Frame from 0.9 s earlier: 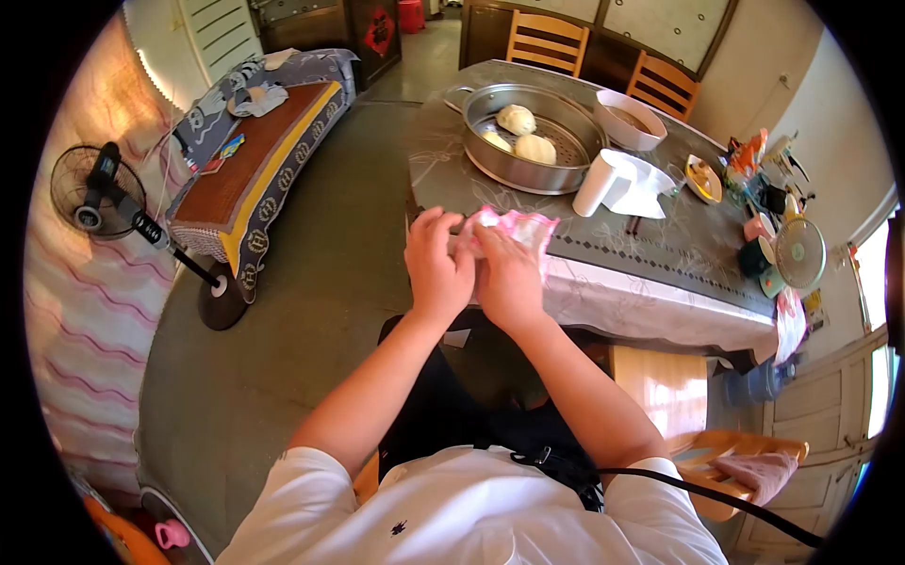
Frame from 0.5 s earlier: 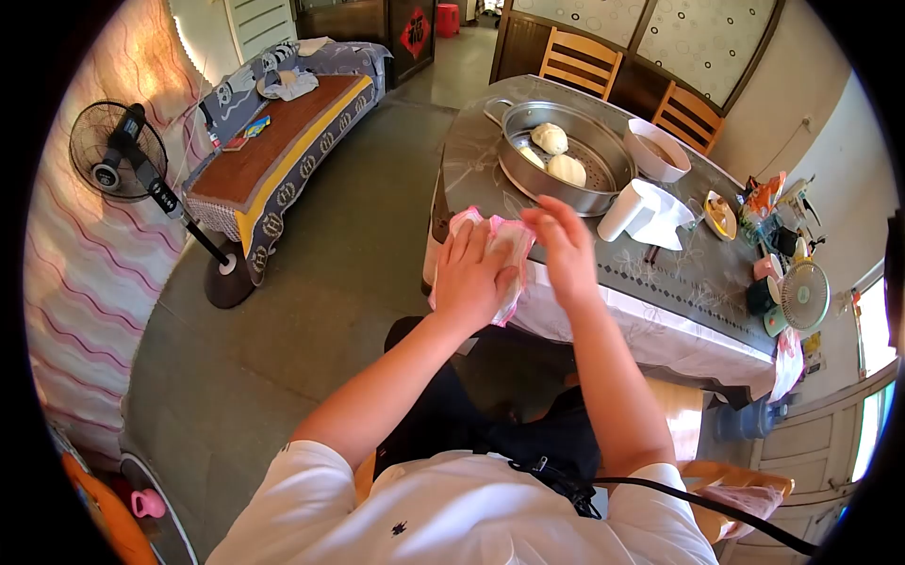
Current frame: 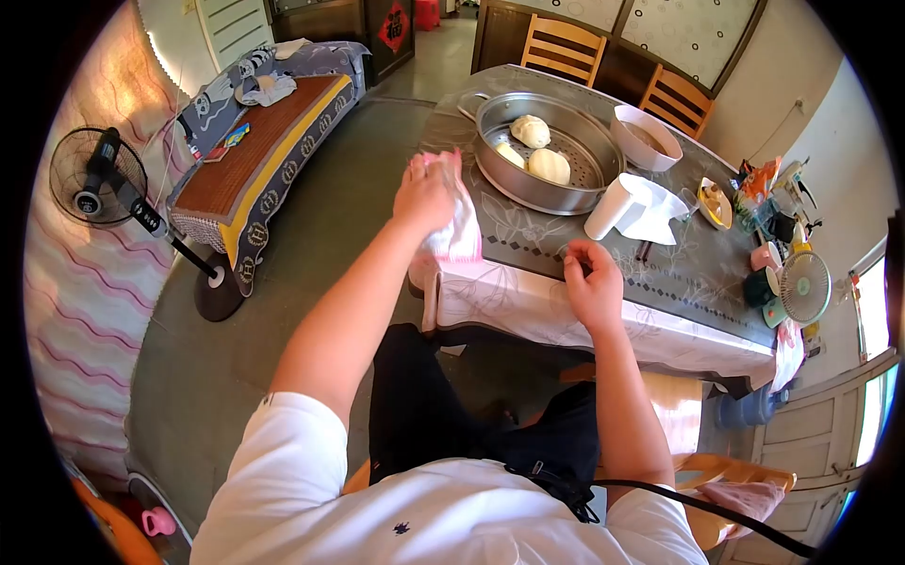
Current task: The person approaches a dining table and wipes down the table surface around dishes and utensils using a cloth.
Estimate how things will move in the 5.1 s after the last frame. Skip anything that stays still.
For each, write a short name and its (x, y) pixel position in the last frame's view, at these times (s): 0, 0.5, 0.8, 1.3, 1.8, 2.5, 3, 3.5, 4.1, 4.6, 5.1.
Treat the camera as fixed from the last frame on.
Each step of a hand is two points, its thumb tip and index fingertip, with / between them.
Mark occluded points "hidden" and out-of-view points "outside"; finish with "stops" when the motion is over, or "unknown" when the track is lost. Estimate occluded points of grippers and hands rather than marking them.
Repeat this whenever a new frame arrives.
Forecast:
white cleaning cloth with pink edging: (450, 215) (472, 246) (457, 225) (508, 268) (579, 292) (682, 313) (708, 289) (707, 285) (711, 291) (712, 301) (712, 301)
left hand: (449, 187)/(439, 162) (504, 237)/(499, 201) (486, 204)/(469, 172) (589, 288)/(592, 270) (621, 300)/(639, 277) (578, 278)/(588, 266) (582, 285)/(593, 270) (590, 300)/(599, 285) (612, 317)/(595, 280) (617, 313)/(593, 292) (632, 315)/(606, 295)
right hand: (571, 259)/(573, 247) (570, 260)/(571, 250) (572, 262)/(573, 253) (603, 270)/(606, 258) (640, 318)/(646, 299) (706, 317)/(715, 307) (710, 285)/(727, 275) (713, 271)/(727, 260) (741, 303)/(737, 297) (805, 467)/(798, 467) (735, 529)/(709, 545)

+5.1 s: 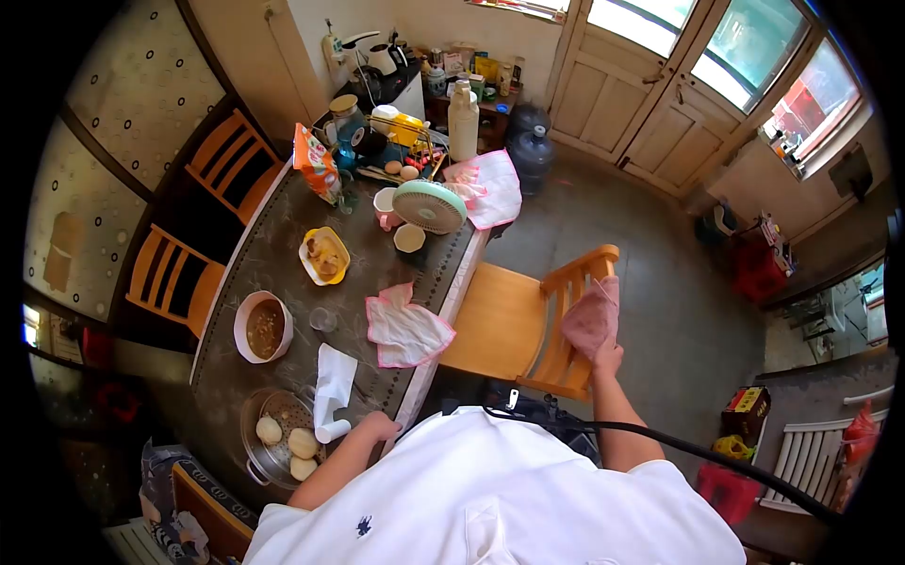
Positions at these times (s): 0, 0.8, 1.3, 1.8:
left hand: (401, 427)/(385, 428) (404, 422)/(386, 424) (437, 418)/(418, 419) (539, 405)/(520, 406)
right hand: (611, 332)/(614, 343) (607, 331)/(610, 341) (623, 324)/(615, 341) (648, 328)/(641, 336)

